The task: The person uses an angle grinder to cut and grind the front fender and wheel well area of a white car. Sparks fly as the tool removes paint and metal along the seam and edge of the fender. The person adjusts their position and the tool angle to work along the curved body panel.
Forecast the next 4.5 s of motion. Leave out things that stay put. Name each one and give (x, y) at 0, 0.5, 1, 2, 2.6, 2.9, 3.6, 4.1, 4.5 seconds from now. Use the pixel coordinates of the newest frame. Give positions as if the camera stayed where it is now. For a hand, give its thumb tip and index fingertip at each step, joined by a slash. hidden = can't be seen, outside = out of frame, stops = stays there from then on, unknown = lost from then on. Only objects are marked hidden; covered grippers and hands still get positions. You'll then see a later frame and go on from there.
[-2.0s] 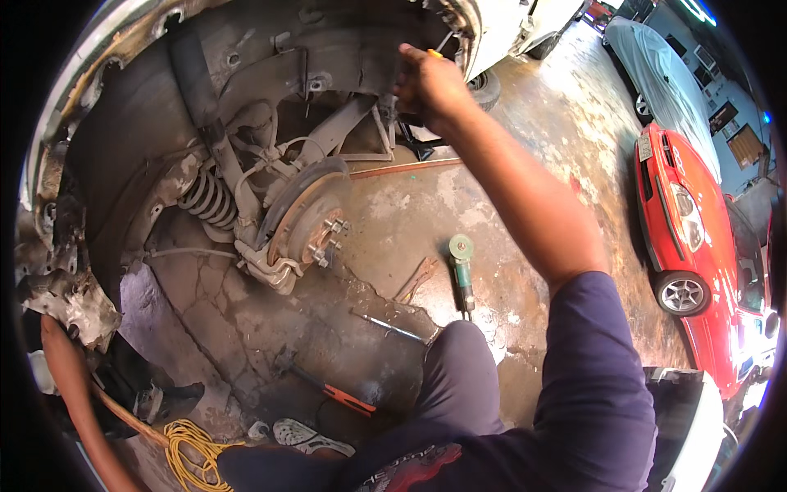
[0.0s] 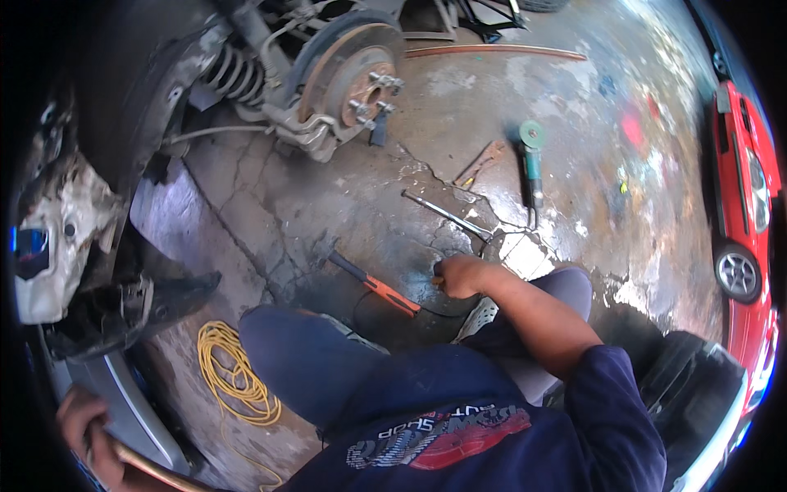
green angle grinder: (532, 166) (532, 166) (532, 166) (508, 199) hidden hidden hidden hidden hidden
wooden-handled hammer: (150, 467) (298, 415) (243, 327) (294, 415) outside outside outside hidden hidden
yellow-handled screwdriver: hidden (457, 272) (418, 247) (327, 408) (334, 458) (392, 420) outside hidden hidden
left hand: (116, 412)/(113, 390) (331, 370)/(337, 362) (287, 297)/(305, 286) (353, 397)/(361, 398) (394, 464)/(405, 443) (483, 428)/(479, 395) outside outside outside/(654, 480)
right hand: (447, 287)/(443, 280) (463, 277)/(464, 270) (420, 260)/(421, 248) (481, 228)/(475, 232) (679, 429)/(698, 382) unknown

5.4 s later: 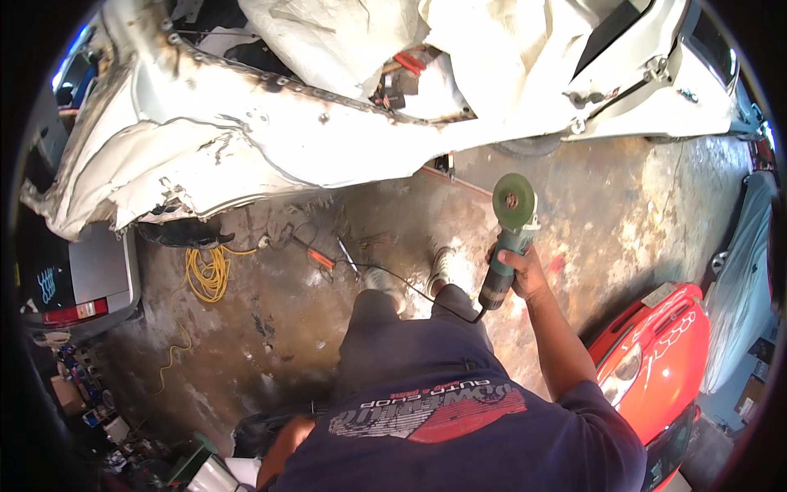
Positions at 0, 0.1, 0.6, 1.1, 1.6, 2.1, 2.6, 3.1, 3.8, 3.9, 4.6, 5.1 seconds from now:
green angle grinder: (508, 247) (508, 248) (489, 238) (478, 216) (480, 228) (474, 219) (464, 201) (473, 181) (477, 167) (474, 163) (463, 143) (463, 142)
wooden-handled hammer: hidden hidden (377, 244) (409, 209) (420, 205) stops
yellow-handled screwdriver: (300, 409) (302, 408) (351, 251) (364, 217) (378, 185) stops
left hand: (320, 420)/(318, 423) (313, 390)/(309, 396) (362, 227)/(356, 226) (398, 205)/(389, 202) (339, 179)/(334, 169) (326, 178)/(309, 166) (457, 242)/(457, 225) (434, 234)/(437, 210) (319, 172)/(299, 169) (319, 171)/(299, 170) (314, 172)/(298, 173) (312, 171)/(294, 173)
right hand: (501, 256)/(498, 239) (502, 253)/(500, 240) (483, 240)/(483, 238) (476, 216)/(475, 215) (494, 223)/(479, 219) (493, 214)/(473, 209) (480, 197)/(459, 195) (462, 191)/(474, 180) (468, 177)/(478, 163) (467, 174)/(476, 159) (456, 156)/(469, 142) (455, 153)/(471, 139)

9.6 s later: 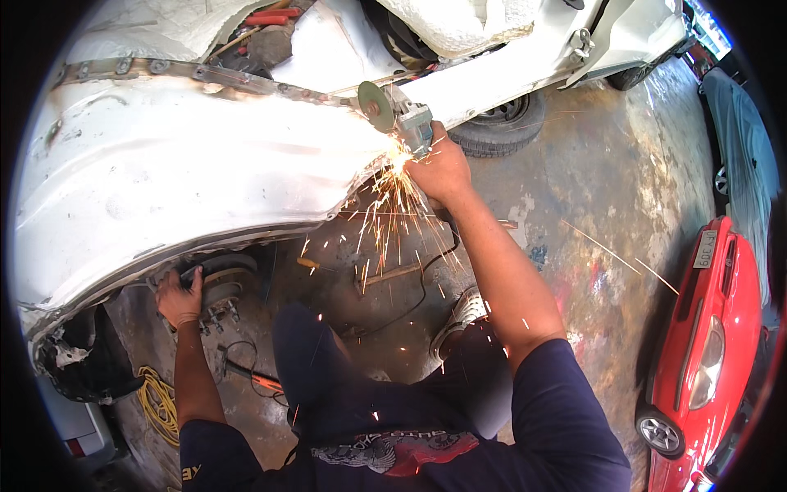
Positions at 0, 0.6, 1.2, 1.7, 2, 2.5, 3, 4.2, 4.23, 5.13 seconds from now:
green angle grinder: (413, 130) (402, 128) (403, 131) (516, 171) (508, 187) (433, 156) (431, 132) (430, 135) (431, 136) (435, 144)
left hand: (196, 267)/(176, 273) (194, 271)/(173, 277) (196, 269)/(176, 274) (200, 266)/(180, 271) (194, 270)/(171, 270) (486, 234)/(447, 190) (495, 197)/(462, 170) (493, 200)/(477, 177) (493, 200)/(478, 177) (496, 208)/(476, 183)
right hand: (409, 160)/(436, 128) (395, 160)/(414, 133) (404, 172)/(424, 141) (495, 199)/(508, 164) (495, 217)/(504, 186) (437, 190)/(448, 153) (438, 167)/(450, 135) (438, 173)/(450, 141) (439, 174)/(451, 142) (440, 180)/(456, 141)

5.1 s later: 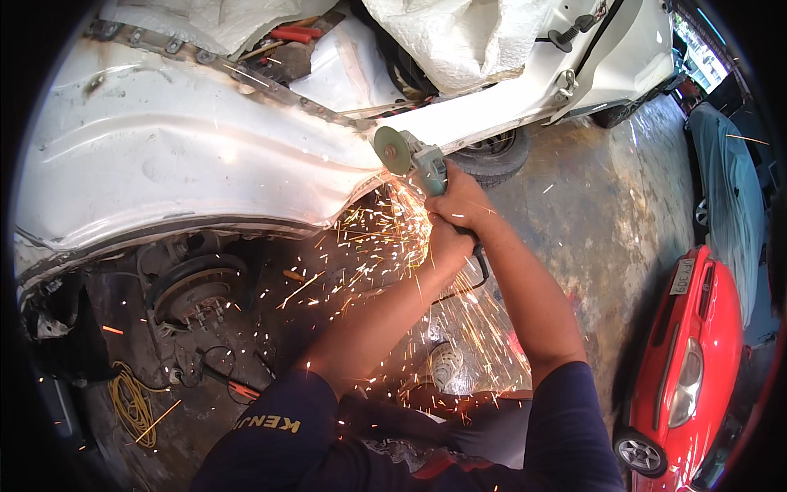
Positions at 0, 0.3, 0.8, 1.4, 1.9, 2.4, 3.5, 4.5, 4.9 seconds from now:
green angle grinder: (427, 170) (427, 173) (423, 176) (423, 185) (420, 191) (417, 194) (416, 198) stops
left hand: (479, 230)/(462, 208) (475, 233)/(461, 211) (469, 235)/(462, 212) (465, 245)/(456, 221) (451, 248)/(449, 225) (450, 249)/(443, 221) stops
right hand: (430, 202)/(447, 168) (431, 204)/(448, 166) (428, 209)/(446, 167) (425, 217)/(445, 177) (420, 221)/(442, 182) (418, 225)/(441, 188) (415, 226)/(438, 192) stops

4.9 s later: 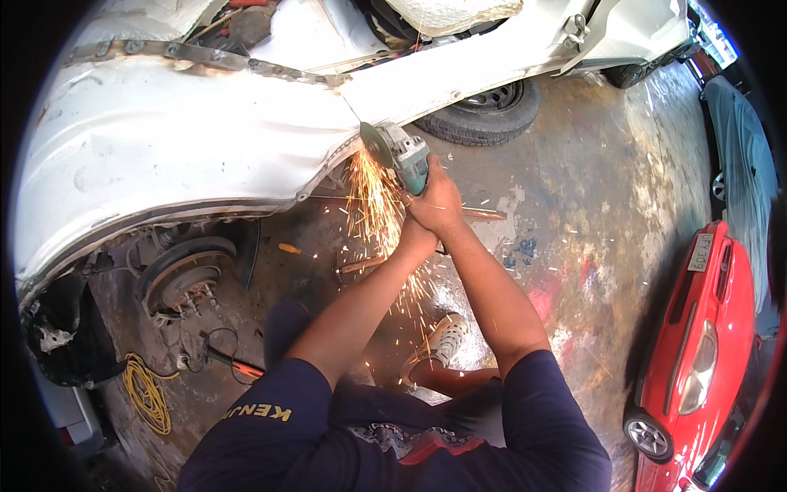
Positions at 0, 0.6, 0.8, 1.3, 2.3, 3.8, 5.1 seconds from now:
green angle grinder: (409, 162) (410, 164) (411, 167) (418, 187) (411, 169) stops
left hand: (446, 213)/(438, 187) (445, 215)/(436, 190) (447, 218)/(440, 193) (447, 243)/(432, 214) (444, 223)/(433, 199) stops
right hand: (406, 193)/(430, 157) (407, 194)/(431, 159) (410, 196)/(430, 158) (416, 215)/(434, 182) (409, 198)/(428, 161) stops

